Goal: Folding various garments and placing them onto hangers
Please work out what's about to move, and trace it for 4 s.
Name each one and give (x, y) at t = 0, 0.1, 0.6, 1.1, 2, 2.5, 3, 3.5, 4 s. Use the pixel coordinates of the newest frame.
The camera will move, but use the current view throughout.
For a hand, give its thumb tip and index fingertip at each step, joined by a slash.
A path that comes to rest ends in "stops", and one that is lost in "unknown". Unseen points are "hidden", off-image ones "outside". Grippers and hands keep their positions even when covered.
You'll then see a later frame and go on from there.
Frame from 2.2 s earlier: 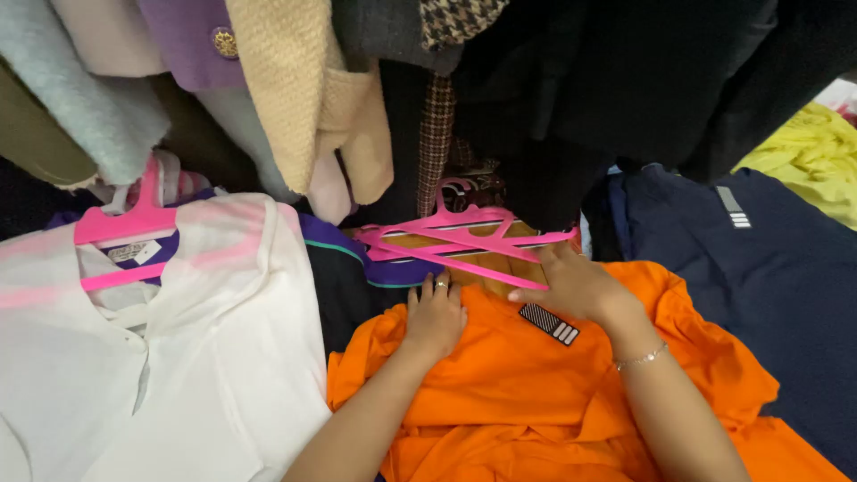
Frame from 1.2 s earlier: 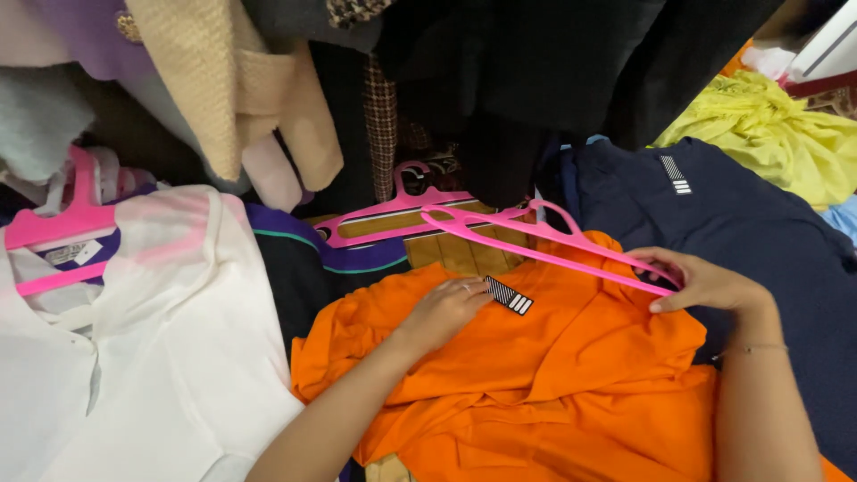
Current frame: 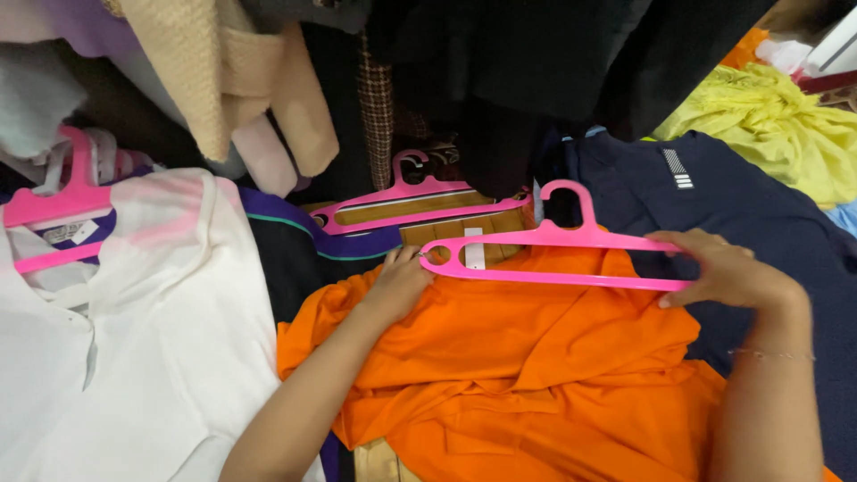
pink plastic hanger: (573, 249) (591, 246) (589, 242) (567, 239) (540, 239) (517, 246) (509, 251) (518, 252) (510, 241)
left hand: (425, 279)/(439, 266) (426, 278)/(437, 260) (411, 272)/(429, 269) (431, 256)/(434, 256) (450, 299)/(435, 212) (441, 297)/(440, 219) (446, 249)/(434, 209) (460, 216)/(462, 215) (481, 270)/(468, 204)
right hand: (662, 305)/(647, 240) (680, 303)/(667, 229) (674, 287)/(654, 227) (643, 276)/(618, 221) (615, 289)/(604, 225) (590, 299)/(581, 235) (584, 309)/(574, 245) (596, 310)/(577, 247) (565, 307)/(560, 238)

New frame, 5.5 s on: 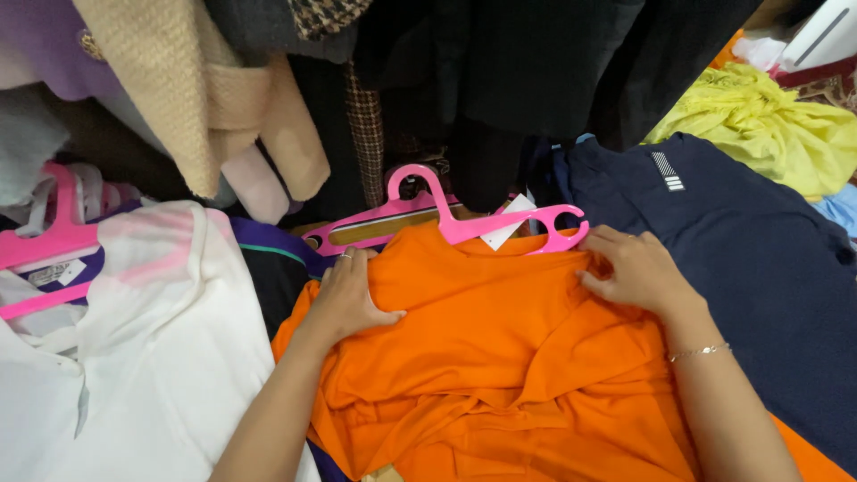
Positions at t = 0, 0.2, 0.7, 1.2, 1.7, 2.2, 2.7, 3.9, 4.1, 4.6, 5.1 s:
pink plastic hanger: (459, 232) (462, 235) (468, 246) (479, 254) (489, 259) (494, 250) (501, 247) (490, 241) (476, 243) (380, 251) (228, 252)
orange long-sleeved shirt: (502, 375) (502, 377) (501, 380) (501, 382) (504, 385) (502, 376) (507, 379) (509, 398) (499, 406) (429, 445) (300, 472)
left hand: (398, 323)/(375, 257) (398, 326)/(380, 258) (401, 328)/(389, 258) (408, 332)/(398, 259) (420, 336)/(407, 266) (410, 329)/(389, 268) (404, 313)/(388, 261) (333, 377)/(303, 299) (323, 394)/(281, 324) (174, 465)/(103, 404) outside
right hand: (579, 281)/(582, 256) (588, 274)/(587, 252) (594, 256)/(594, 251) (567, 263)/(571, 257) (523, 276)/(521, 241) (569, 253)/(565, 239) (587, 273)/(587, 234) (564, 291)/(572, 243) (553, 297)/(559, 248) (466, 304)/(467, 249) (324, 318)/(319, 241)

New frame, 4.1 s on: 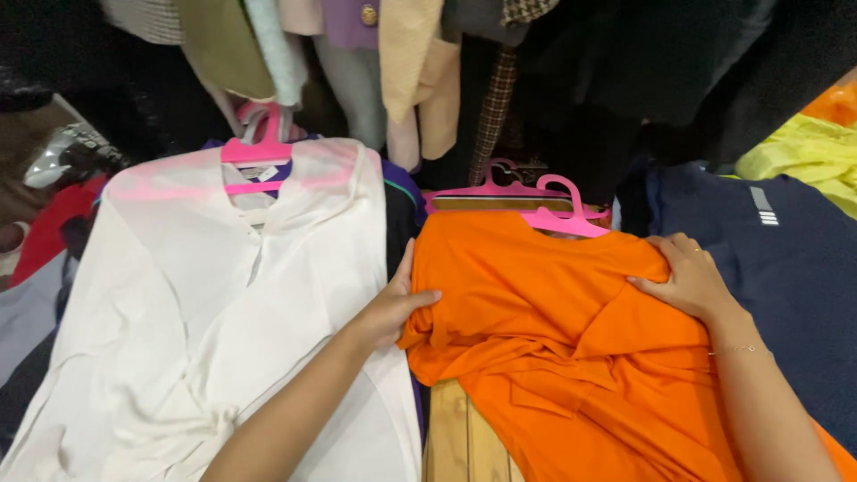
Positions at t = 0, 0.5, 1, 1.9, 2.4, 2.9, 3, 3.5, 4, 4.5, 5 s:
pink plastic hanger: (570, 224) (494, 207) (386, 180) (275, 169) (258, 146) (241, 132) (241, 128) (258, 146) stops
orange long-sleeved shirt: (569, 351) (513, 351) (413, 341) (324, 325) (283, 311) (274, 304) (270, 302) (278, 304) (285, 308) (286, 318) (287, 320)
left hand: (440, 291)/(410, 241) (346, 297)/(303, 251) (210, 288)/(158, 262) (163, 332)/(108, 268) (55, 279)/(35, 286) (66, 301)/outside (35, 304)/outside (101, 321)/(38, 311) (87, 323)/(27, 326) (204, 392)/(197, 432) (240, 391)/(241, 387)
right hand: (633, 280)/(647, 242) (559, 261)/(567, 219) (448, 240)/(457, 183) (328, 216)/(345, 160) (292, 190)/(329, 150) (280, 176)/(313, 133) (275, 176)/(308, 131) (317, 191)/(319, 150) (402, 282)/(404, 255) (439, 333)/(452, 300) (440, 366)/(451, 331)

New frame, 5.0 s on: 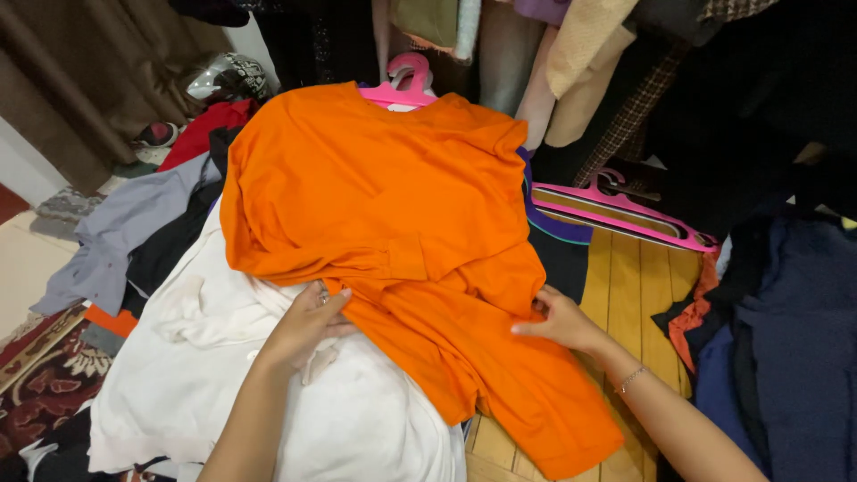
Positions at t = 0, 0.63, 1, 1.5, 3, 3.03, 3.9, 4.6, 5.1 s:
orange long-sleeved shirt: (395, 248) (395, 241) (374, 254) (358, 243) (314, 317) (316, 316) (352, 284) (358, 263) (336, 246)
left hand: (352, 289)/(348, 289) (254, 243)/(279, 235) (225, 293)/(232, 287) (119, 249)/(136, 231) outside (15, 370)/(10, 326) (180, 240)/(191, 263) (111, 154)/(113, 165) (239, 142)/(240, 147)
right hand: (513, 333)/(528, 307) (556, 255)/(551, 228) (498, 336)/(493, 297) (495, 313)/(479, 289) outside/(428, 474) outside/(431, 478) (414, 269)/(410, 238) (404, 270)/(396, 251) (291, 266)/(307, 210)

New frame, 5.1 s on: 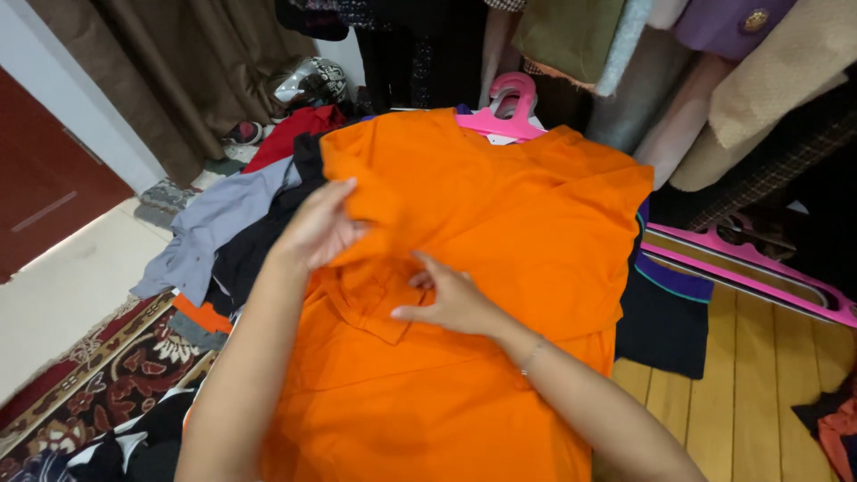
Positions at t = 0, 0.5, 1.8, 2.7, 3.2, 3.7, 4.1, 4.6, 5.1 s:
orange long-sleeved shirt: (449, 301) (449, 303) (451, 312) (437, 331) (439, 333) (435, 289) stops
left hand: (356, 180)/(355, 184) (315, 230)/(320, 228) (293, 254)/(298, 272) (221, 338)/(207, 352) (168, 374)/(185, 368) (291, 294)/(288, 267) (497, 200)/(474, 164) (544, 202)/(506, 155) (543, 192)/(505, 147)
right hand: (398, 318)/(414, 253) (548, 324)/(538, 313) (596, 432)/(578, 413) outside/(575, 464) outside (646, 454)/(625, 448) (585, 212)/(597, 194) (558, 212)/(591, 149) (560, 193)/(587, 146)

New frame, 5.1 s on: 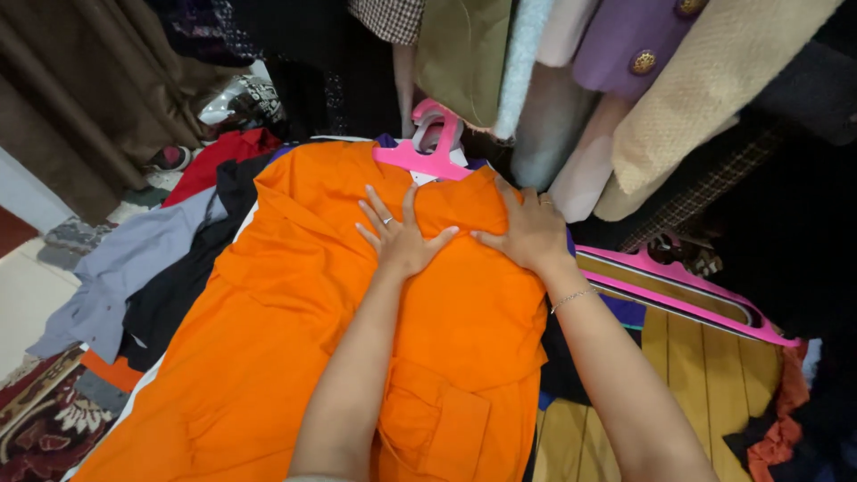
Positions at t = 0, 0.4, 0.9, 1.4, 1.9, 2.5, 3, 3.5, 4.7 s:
left hand: (456, 232)/(413, 184) (456, 229)/(408, 182) (378, 228)/(356, 180) (346, 263)/(323, 239) (471, 283)/(502, 266) outside outside outside (846, 481)/(829, 471)
right hand: (473, 233)/(499, 180) (474, 230)/(502, 178) (460, 255)/(471, 204) (420, 323)/(440, 272) (535, 388)/(528, 350) outside outside outside outside

